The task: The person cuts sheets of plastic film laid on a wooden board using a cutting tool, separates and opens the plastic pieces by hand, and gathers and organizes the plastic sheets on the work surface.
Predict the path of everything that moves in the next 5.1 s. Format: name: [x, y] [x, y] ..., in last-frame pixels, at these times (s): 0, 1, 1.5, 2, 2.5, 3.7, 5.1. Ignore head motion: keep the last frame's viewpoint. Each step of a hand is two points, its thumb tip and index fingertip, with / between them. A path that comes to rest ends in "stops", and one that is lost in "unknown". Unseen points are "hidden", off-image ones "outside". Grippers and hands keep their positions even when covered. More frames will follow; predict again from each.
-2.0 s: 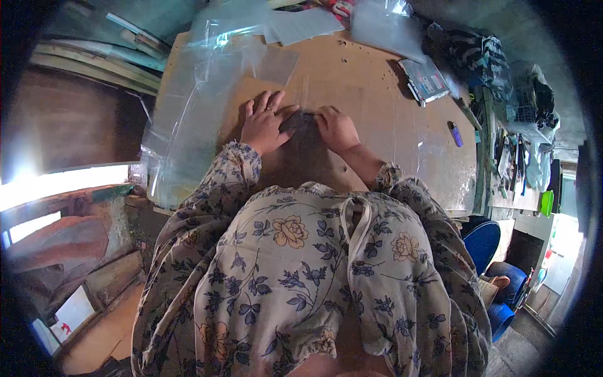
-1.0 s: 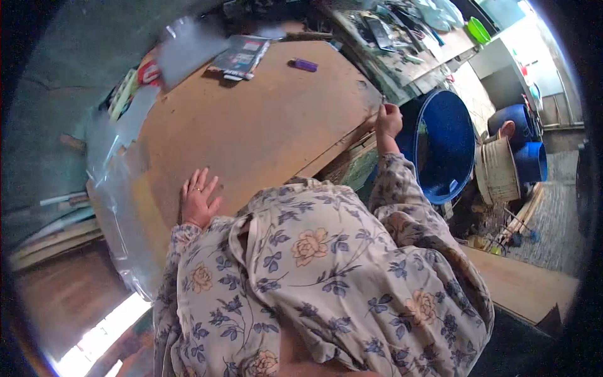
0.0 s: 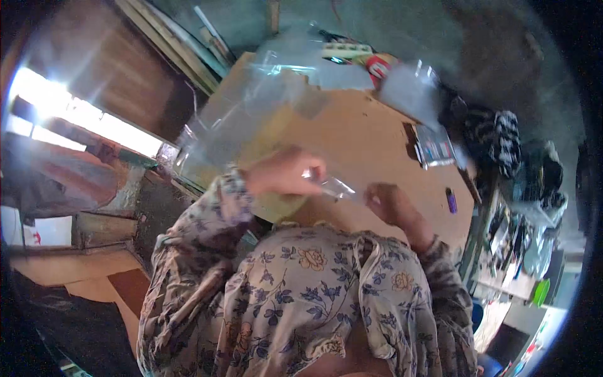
clear plastic film sheet: [337, 188] [247, 103] [239, 104] [239, 104] hidden hidden hidden
clear plastic film sheet: [309, 102] [309, 102] [360, 139] [370, 148] [402, 180] [393, 229] [367, 202]
clear plastic film sheet: hidden hidden hidden [333, 131] [356, 117] [349, 149] [345, 145]
left hand: [319, 191]/[317, 178] [218, 142]/[216, 133] [235, 138]/[230, 126] [382, 166]/[373, 155] [374, 122]/[375, 136] [370, 207]/[373, 203] [327, 139]/[329, 122]
right hand: [368, 203]/[366, 191] [313, 95]/[312, 85] [400, 146]/[404, 135] [383, 166]/[394, 150] [441, 163]/[439, 164] [439, 220]/[438, 223] [408, 218]/[421, 206]

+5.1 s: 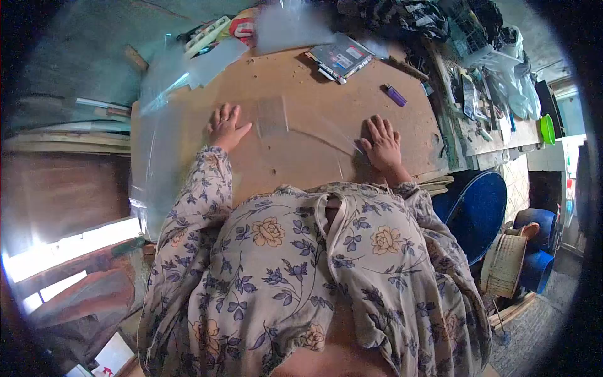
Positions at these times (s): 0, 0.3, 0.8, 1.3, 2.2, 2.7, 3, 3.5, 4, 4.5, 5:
clear plastic film sheet: [316, 151] [328, 142] [325, 140] [323, 136] [326, 134] [342, 146] [342, 146] [342, 146] [351, 138] [352, 138] [356, 134]
clear plastic film sheet: [262, 116] [232, 99] stops
small clear plastic piece: hidden hidden hidden hidden [374, 47] [358, 84] [365, 119] [367, 130] [365, 149] hidden hidden
left hand: [243, 123]/[237, 108] [225, 110]/[211, 100] [284, 152]/[281, 127] [261, 156]/[257, 129] [300, 157]/[298, 129] [344, 85]/[340, 73] [345, 112]/[342, 115] [288, 115]/[282, 101] [338, 146]/[339, 122] [337, 141]/[340, 119] [345, 153]/[349, 130]
right hand: [364, 140]/[369, 120] [369, 142]/[381, 124] [353, 138]/[365, 119] [367, 141]/[376, 122] [380, 46]/[381, 46] [371, 83]/[372, 82] [386, 103]/[386, 108] [375, 127]/[379, 119] [363, 162]/[360, 144] [358, 161]/[359, 140] [361, 165]/[359, 147]

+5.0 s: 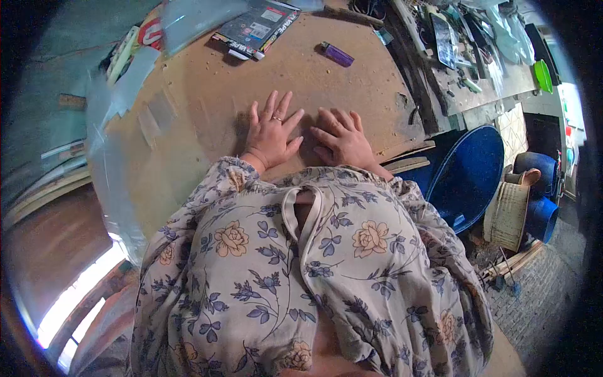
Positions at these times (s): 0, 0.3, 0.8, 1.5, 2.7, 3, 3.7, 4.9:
small dark cutting blade: [412, 115] [412, 115] [412, 115] [412, 115] [412, 115] [412, 115] [419, 113] [299, 110]
clear plastic film sheet: [297, 121] [290, 125] [287, 128] [292, 126] [295, 128] [304, 126] [305, 132] [290, 133]
left hand: [299, 139]/[298, 109] [295, 145]/[288, 123] [287, 135]/[287, 114] [288, 117]/[289, 91] [288, 121]/[284, 90] unknown
right hand: [321, 149]/[314, 128] [313, 149]/[304, 130] [314, 145]/[311, 128] [326, 126]/[322, 107] [328, 123]/[327, 102] [349, 124]/[351, 104] [417, 114]/[421, 112] [309, 117]/[308, 112]

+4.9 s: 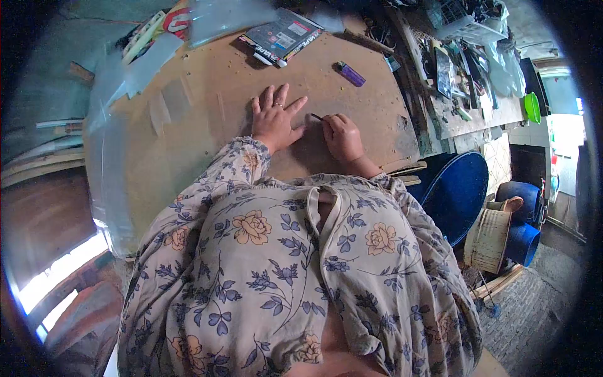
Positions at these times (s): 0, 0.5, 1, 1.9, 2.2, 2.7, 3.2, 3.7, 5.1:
small dark cutting blade: [317, 117] [356, 108] [370, 112] [408, 109] [413, 111] [412, 113] [413, 113] [415, 114] [238, 131]
clear plastic film sheet: [316, 132] [318, 129] [311, 128] [281, 131] [286, 131] [279, 134] [277, 131] [279, 132] [295, 128]
left hand: [299, 127]/[304, 97] [301, 125]/[302, 96] [302, 130]/[308, 104] [217, 159]/[203, 142] [230, 140]/[229, 122] [211, 147]/[207, 127] [209, 145]/[204, 125] [210, 148]/[204, 126] [235, 147]/[226, 123]
right hand: [326, 124]/[325, 119] [359, 121]/[359, 118] [371, 119]/[372, 115] [409, 117]/[411, 114] [413, 118]/[415, 117] [413, 121]/[415, 120] [415, 120]/[418, 120] [416, 121]/[418, 122] [252, 129]/[252, 126]

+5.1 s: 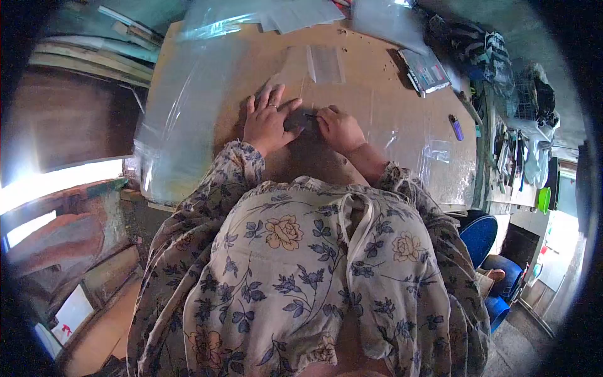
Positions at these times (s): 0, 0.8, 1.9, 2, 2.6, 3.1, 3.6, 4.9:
small dark cutting blade: [311, 115] [344, 102] [474, 189] [474, 190] hidden hidden hidden hidden
clear plastic film sheet: [363, 135] [363, 135] [403, 165] [403, 159] [372, 165] [146, 71] [162, 90] [163, 89]
clear plastic film sheet: [316, 64] [316, 64] [316, 64] [316, 64] [316, 64] [316, 64] [316, 64] [264, 64]
left hand: [296, 127]/[298, 101] [294, 125]/[295, 100] [303, 145]/[311, 133] [304, 139]/[310, 132] [325, 157]/[317, 149] [92, 80]/[93, 79] [151, 157]/[145, 151] [271, 72]/[281, 75]
right hand: [321, 118]/[321, 115] [351, 109]/[351, 105] [453, 177]/[454, 180] [453, 177]/[460, 179] [396, 160]/[394, 149] outside [218, 45]/[214, 42] [301, 96]/[292, 76]

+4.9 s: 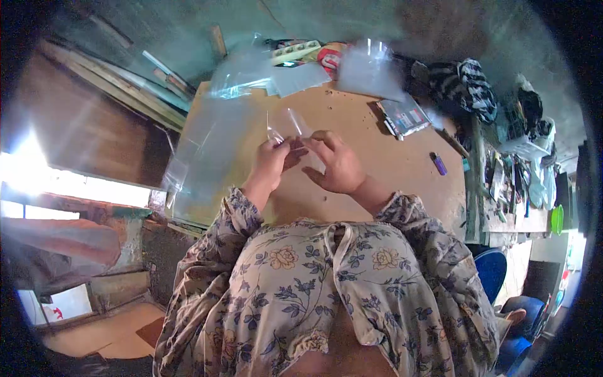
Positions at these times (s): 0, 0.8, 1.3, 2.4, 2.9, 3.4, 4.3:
clear plastic film sheet: [285, 130] [370, 136] [351, 119] [347, 180] [354, 184] [373, 188] [338, 186]
left hand: [290, 138]/[298, 140] [330, 117]/[336, 120] [350, 131]/[355, 134] [330, 148]/[327, 136] [342, 204]/[346, 187] [332, 199]/[341, 191] [307, 184]/[307, 180]
right hand: [312, 157]/[304, 141] [430, 119]/[421, 123] [376, 129]/[375, 130] [388, 173]/[422, 159] [386, 188]/[400, 173] [430, 167]/[430, 165] [378, 196]/[379, 189]

